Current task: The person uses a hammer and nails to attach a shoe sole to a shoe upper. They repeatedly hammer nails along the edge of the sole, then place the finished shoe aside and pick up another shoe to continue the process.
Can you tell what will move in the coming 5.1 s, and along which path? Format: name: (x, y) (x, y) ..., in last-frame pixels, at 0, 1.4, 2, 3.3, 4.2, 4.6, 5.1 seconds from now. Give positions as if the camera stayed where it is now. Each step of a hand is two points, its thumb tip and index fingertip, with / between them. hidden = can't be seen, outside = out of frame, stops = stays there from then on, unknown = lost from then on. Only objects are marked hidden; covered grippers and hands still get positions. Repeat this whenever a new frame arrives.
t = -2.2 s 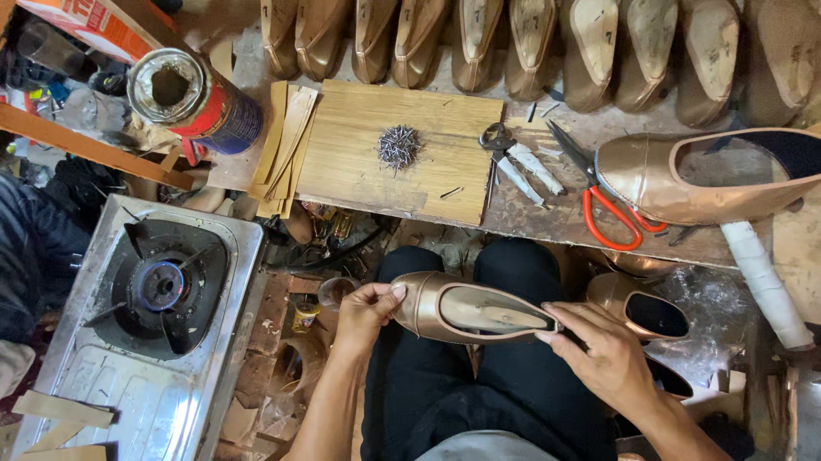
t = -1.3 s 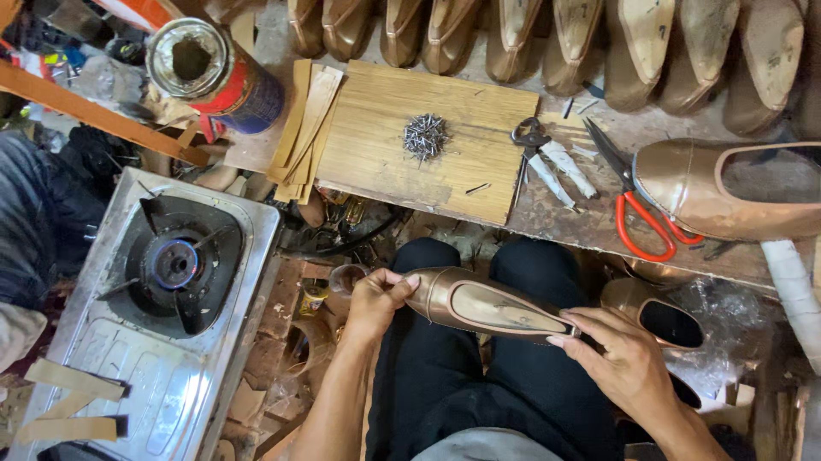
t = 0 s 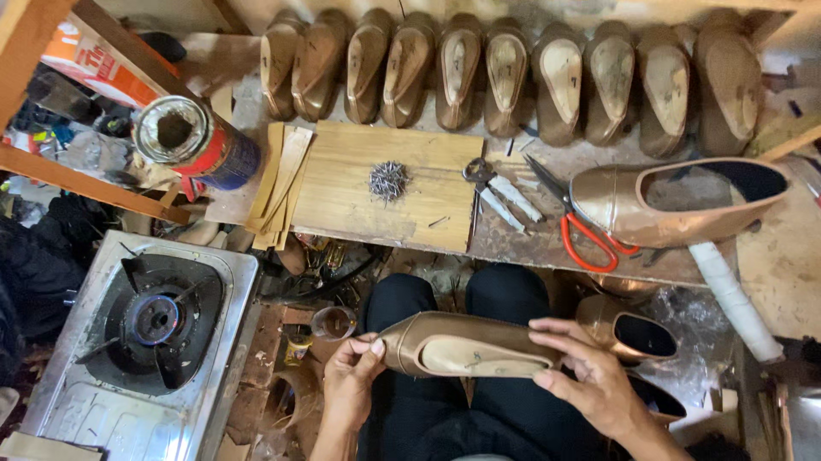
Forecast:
bronze shoe on a wooden last: (464, 348) (494, 321) (467, 379) (482, 377) (518, 382) (545, 395) (520, 375)
pincers with white-wrapped handles: (496, 192) (496, 192) (496, 192) (563, 292) (583, 406) (595, 409) (563, 387)
left hand: (375, 346)/(373, 346) (419, 341)/(418, 346) (459, 379)/(462, 335) (480, 351)/(474, 326) (527, 389)/(518, 353) (551, 420)/(542, 372) (525, 393)/(520, 339)
right hand: (541, 379)/(532, 340) (466, 393)/(465, 366) (479, 378)/(478, 336) (572, 298)/(573, 284) (597, 425)/(594, 424) (619, 414)/(624, 426) (559, 396)/(584, 417)

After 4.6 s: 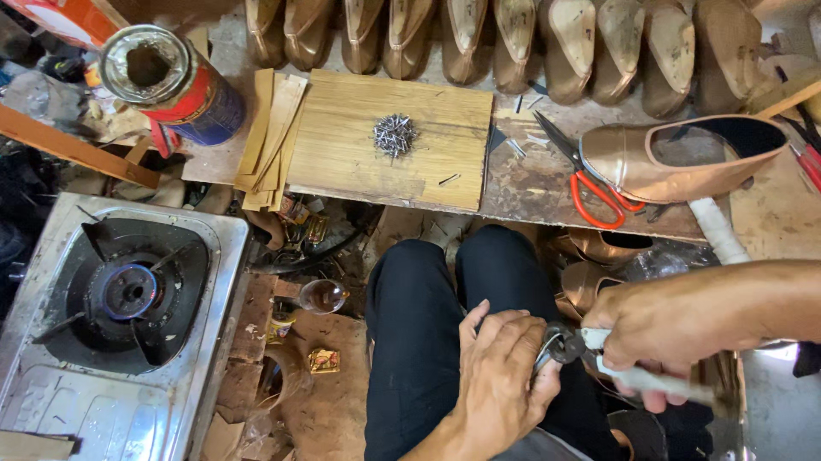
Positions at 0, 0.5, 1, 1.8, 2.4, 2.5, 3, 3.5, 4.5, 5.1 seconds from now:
bronze shoe on a wooden last: (548, 348) (521, 331) (475, 298) (468, 297) (478, 305) (471, 305) (468, 304) (465, 301) (451, 278) (434, 267)
pincers with white-wrapped handles: (603, 355) (566, 340) (509, 280) (499, 280) (515, 289) (511, 293) (505, 292) (487, 276) (522, 406) (522, 406)
left hand: (553, 371)/(545, 327) (527, 349)/(521, 297) (470, 285)/(468, 239) (455, 269)/(471, 231) (469, 273)/(482, 238) (460, 281)/(483, 248) (463, 265)/(468, 249) (451, 275)/(468, 230) (420, 242)/(410, 201) (388, 254)/(399, 236)
right hand: (616, 362)/(619, 372) (555, 351)/(577, 370) (514, 301)/(520, 296) (496, 299)/(501, 295) (513, 308)/(527, 312) (507, 309)/(511, 304) (498, 307)/(510, 320) (483, 286)/(493, 273) (552, 335)/(547, 315) (484, 336)/(498, 286)

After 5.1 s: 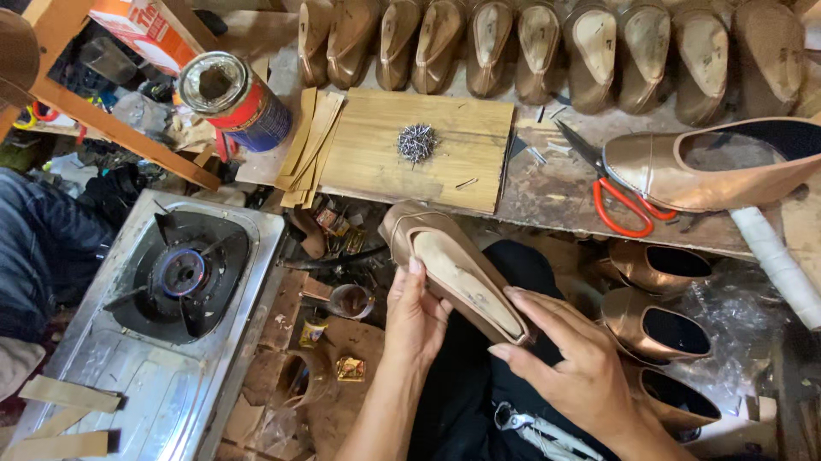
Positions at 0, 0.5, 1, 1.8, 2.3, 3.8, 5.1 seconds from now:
bronze shoe on a wooden last: (455, 275) (477, 353) (508, 380) (523, 387) (500, 283) (495, 294) (493, 292)
pincers with white-wrapped handles: (541, 432) (541, 432) hidden hidden (543, 424) (564, 293) (588, 308)
left hand: (413, 262)/(426, 246) (441, 338)/(459, 306) (471, 378)/(471, 365) (468, 382)/(535, 344) (534, 315)/(522, 276) (534, 318)/(524, 292) (532, 320)/(520, 294)
right hand: (501, 347)/(517, 295) (548, 362)/(537, 331) (552, 370)/(551, 365) (566, 343)/(553, 342) (549, 436)/(535, 390) (564, 317)/(570, 300) (581, 318)/(585, 312)

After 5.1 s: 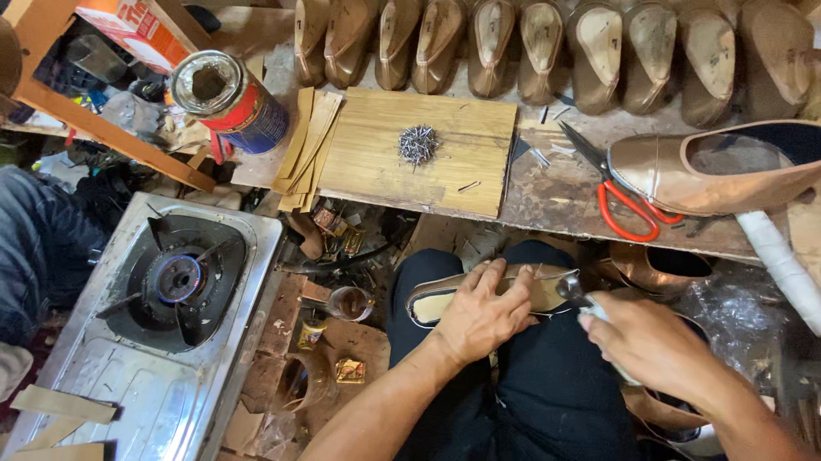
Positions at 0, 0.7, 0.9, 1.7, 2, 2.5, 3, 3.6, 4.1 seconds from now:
bronze shoe on a wooden last: (494, 295) (492, 291) (490, 289) (522, 248) (493, 286) (498, 288) (495, 281) (491, 278) (485, 281)
pincers with white-wrapped handles: (590, 311) (599, 294) (555, 293) (632, 339) (514, 358) (487, 371) (475, 339) (490, 361) (491, 343)
left hand: (534, 322)/(521, 296) (530, 321)/(515, 292) (529, 320)/(517, 287) (537, 256)/(514, 227) (437, 311)/(428, 281) (446, 342)/(441, 315) (439, 321)/(433, 295) (444, 317)/(444, 290) (431, 316)/(434, 283)
right hand: (583, 320)/(587, 314) (578, 295)/(579, 307) (558, 308)/(567, 305) (620, 332)/(598, 301) (510, 368)/(501, 363) (486, 386)/(470, 350) (471, 345)/(470, 317) (486, 367)/(479, 348) (486, 348)/(492, 341)

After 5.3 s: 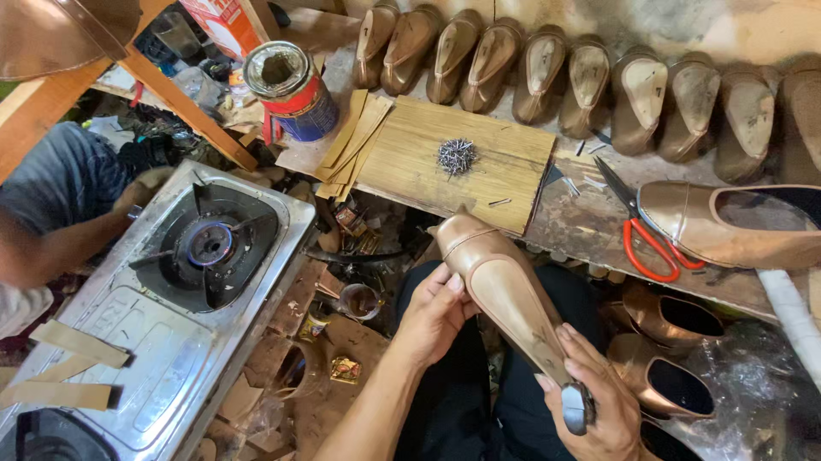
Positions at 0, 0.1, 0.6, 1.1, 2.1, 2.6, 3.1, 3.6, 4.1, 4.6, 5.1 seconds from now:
bronze shoe on a wooden last: (507, 295) (506, 294) (497, 329) (531, 371) (523, 382) (535, 387) (533, 389) (526, 384) (532, 389) stops
pincers with white-wrapped handles: (577, 407) (580, 403) (578, 362) (578, 354) (561, 372) (585, 357) (585, 384) (565, 370) (586, 371) (594, 376) (577, 385)
left hand: (456, 277)/(477, 262) (456, 275)/(478, 259) (482, 303)/(489, 261) (545, 357)/(532, 306) (537, 334)/(540, 297) (554, 352)/(544, 303) (550, 341)/(548, 306) (544, 328)/(548, 301) (550, 344)/(556, 308) (561, 349)/(559, 315) (548, 341)/(551, 311)
right hand: (544, 378)/(574, 356) (545, 381)/(576, 358) (562, 367)/(556, 362) (592, 380)/(565, 335) (560, 396)/(566, 343) (612, 388)/(592, 338) (581, 388)/(580, 363) (563, 389)/(572, 342) (589, 390)/(588, 335) (596, 401)/(589, 353) (563, 394)/(568, 357)

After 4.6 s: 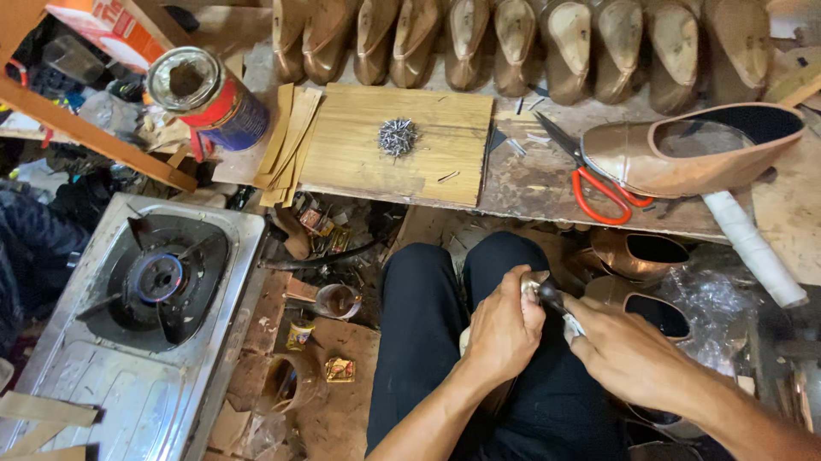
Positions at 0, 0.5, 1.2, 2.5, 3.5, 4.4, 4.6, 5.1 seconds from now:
bronze shoe on a wooden last: (513, 339) (510, 344) (505, 349) (514, 351) (509, 357) (498, 341) (494, 341) (492, 345)
pincers with white-wrapped handles: (566, 316) (553, 328) (545, 329) (558, 345) (549, 348) (520, 384) stops
hammer with white-wrapped handle: (752, 248) (752, 248) (752, 248) (752, 248) (752, 248) (748, 228) (753, 241) (553, 307)
left hand: (530, 298)/(524, 265) (516, 293)/(516, 263) (517, 301)/(521, 267) (521, 321)/(520, 280) (520, 305)/(523, 288) (500, 295)/(501, 263) (493, 290)/(495, 264) (496, 294)/(498, 272)
right hand: (572, 339)/(559, 296) (542, 340)/(542, 304) (548, 341)/(548, 301) (552, 359)/(549, 329) (551, 364)/(549, 335) (709, 219)/(721, 188) (714, 249)/(716, 213) (540, 328)/(546, 298)

